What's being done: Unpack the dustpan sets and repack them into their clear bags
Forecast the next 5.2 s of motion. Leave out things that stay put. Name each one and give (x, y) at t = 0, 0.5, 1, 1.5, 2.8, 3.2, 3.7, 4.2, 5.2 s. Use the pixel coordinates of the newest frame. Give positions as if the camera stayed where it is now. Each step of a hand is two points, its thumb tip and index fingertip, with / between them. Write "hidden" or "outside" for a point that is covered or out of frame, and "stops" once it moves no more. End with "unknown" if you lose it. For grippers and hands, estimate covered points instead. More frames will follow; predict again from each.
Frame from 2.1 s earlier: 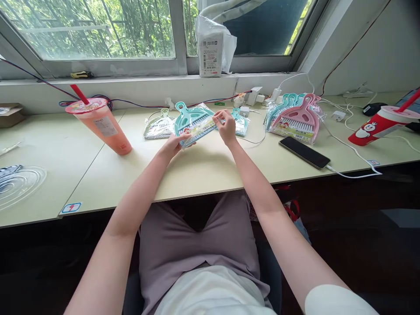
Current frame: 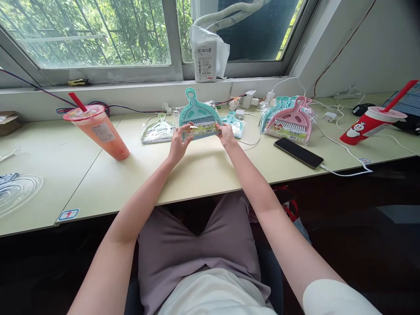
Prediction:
bagged teal dustpan and brush set: (199, 118) (195, 119) (193, 119) (194, 118) (190, 120) (190, 120) (190, 121) (190, 121) (181, 122)
left hand: (197, 137)/(192, 126) (189, 131)/(187, 125) (187, 134)/(183, 129) (188, 134)/(183, 128) (188, 134)/(179, 131) stops
right hand: (213, 123)/(215, 122) (209, 122)/(211, 122) (209, 121)/(208, 119) (202, 123)/(210, 119) (198, 128)/(204, 125) (203, 128)/(203, 124) (205, 127)/(203, 125) (205, 127)/(202, 124) (193, 128)/(193, 125)

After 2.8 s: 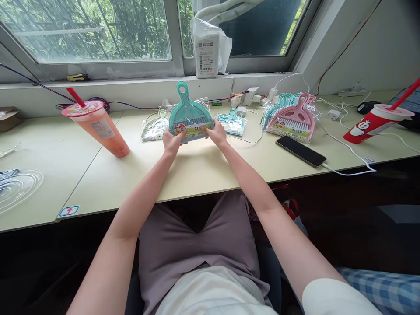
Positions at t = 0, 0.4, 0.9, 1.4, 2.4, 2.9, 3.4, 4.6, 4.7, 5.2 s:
bagged teal dustpan and brush set: (190, 117) (191, 117) (191, 118) (191, 118) (181, 119) (185, 116) (190, 119) (183, 123) (184, 122) (186, 117)
right hand: (199, 125)/(205, 122) (203, 125)/(204, 121) (205, 124)/(204, 122) (205, 124)/(203, 121) (193, 125)/(194, 122) (199, 122)/(200, 121) (203, 125)/(204, 125) (198, 133)/(198, 131) (200, 133)/(199, 132) (203, 130)/(203, 128)

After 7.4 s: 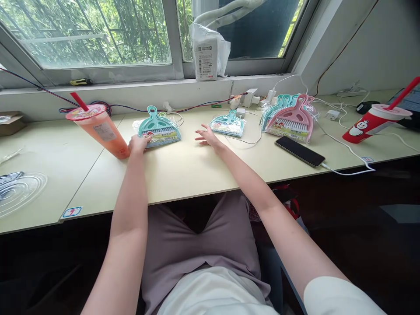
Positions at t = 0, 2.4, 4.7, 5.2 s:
bagged teal dustpan and brush set: (159, 129) (163, 121) stops
right hand: (198, 129)/(200, 124) (192, 136)/(190, 134) stops

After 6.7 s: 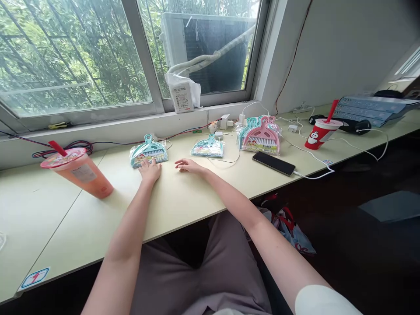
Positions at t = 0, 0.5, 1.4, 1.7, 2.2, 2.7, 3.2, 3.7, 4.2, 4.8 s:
teal dustpan: (208, 148) (208, 148) (206, 148) (201, 152) (170, 162) (164, 165) (163, 161) (164, 158) (165, 162) (168, 173)
small teal brush with blue bristles: (208, 149) (208, 149) (206, 149) (202, 153) (170, 163) (165, 166) (164, 162) (165, 159) (166, 162) (169, 172)
colorful paper label card: (207, 152) (207, 152) (204, 153) (204, 157) (173, 169) (166, 173) (167, 166) (171, 166) (174, 167) (176, 170)
clear plastic bag: (208, 148) (208, 148) (206, 148) (201, 152) (168, 162) (162, 166) (161, 163) (161, 160) (160, 164) (155, 179)
left hand: (159, 163)/(152, 158) (153, 163)/(150, 159) (161, 171)/(162, 168) (161, 171)/(163, 169) (156, 158)/(161, 157) (161, 164)/(159, 160) (154, 165)/(152, 158) (150, 159)/(157, 156) (142, 157)/(147, 156) (152, 164)/(151, 167)
right hand: (175, 169)/(173, 166) (214, 144)/(210, 140) (222, 153)/(223, 153) (218, 147)/(215, 150) (191, 150)/(187, 153) (176, 165)/(175, 166) (177, 168)/(177, 172) (181, 160)/(180, 159) (181, 161)/(183, 159) (183, 165)/(181, 162)

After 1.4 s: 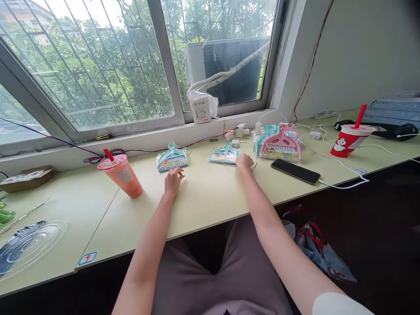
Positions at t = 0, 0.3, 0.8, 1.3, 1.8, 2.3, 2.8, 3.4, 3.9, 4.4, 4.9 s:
teal dustpan: (224, 155) (221, 158) (194, 166) (188, 169) (187, 166) (189, 163) (189, 166) (193, 176) (203, 165) (207, 155) (196, 167)
small teal brush with blue bristles: (224, 156) (221, 159) (194, 167) (189, 170) (188, 167) (190, 164) (190, 166) (194, 175) (204, 164) (208, 154) (198, 166)
colorful paper label card: (223, 159) (223, 162) (197, 173) (191, 176) (191, 171) (195, 171) (197, 172) (200, 175) (209, 165) (212, 158) (204, 168)
clear plastic bag: (224, 155) (221, 158) (193, 167) (188, 170) (187, 167) (189, 164) (188, 168) (184, 181) (172, 178) (165, 165) (164, 172)
left hand: (183, 176)/(184, 173) (183, 175)/(185, 174) (180, 164)/(183, 163) (183, 169)/(181, 165) (177, 170)/(175, 164) (175, 165)/(180, 162) (167, 163)/(171, 162) (176, 169)/(175, 172) (155, 170)/(158, 169) (156, 172)/(160, 173) (189, 166)/(189, 168)
right hand: (240, 159)/(240, 160) (236, 154)/(233, 156) (211, 157)/(207, 159) (197, 170)/(195, 172) (197, 173)/(197, 177) (201, 166)/(201, 165) (201, 167)/(203, 165) (203, 170)/(202, 168) (214, 160)/(214, 159) (217, 155)/(219, 155) (205, 163)/(208, 162)

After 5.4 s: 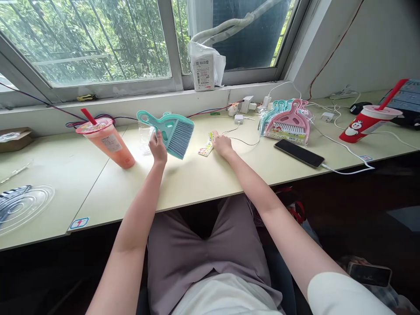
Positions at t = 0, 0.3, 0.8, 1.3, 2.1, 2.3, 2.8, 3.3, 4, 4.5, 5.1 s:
teal dustpan: (173, 134) (177, 133) (195, 135) (189, 148) (180, 165) (177, 164) (176, 162) (177, 163) (171, 149) (171, 150) (196, 156)
small teal brush with blue bristles: (177, 136) (181, 135) (201, 133) (198, 134) (213, 151) (216, 158) (213, 159) (213, 159) (212, 158) (203, 154) (199, 155)
left hand: (158, 130)/(164, 136) (174, 135)/(170, 133) (197, 143)/(190, 136) unknown
right hand: (213, 142)/(212, 134) (197, 137)/(199, 123) (191, 143)/(195, 123) (197, 127)/(198, 118) (204, 139)/(207, 142) (206, 147)/(210, 149) (211, 140)/(212, 136) (210, 148)/(210, 145) (211, 151)/(212, 148) (201, 138)/(199, 137) (201, 138)/(197, 138)

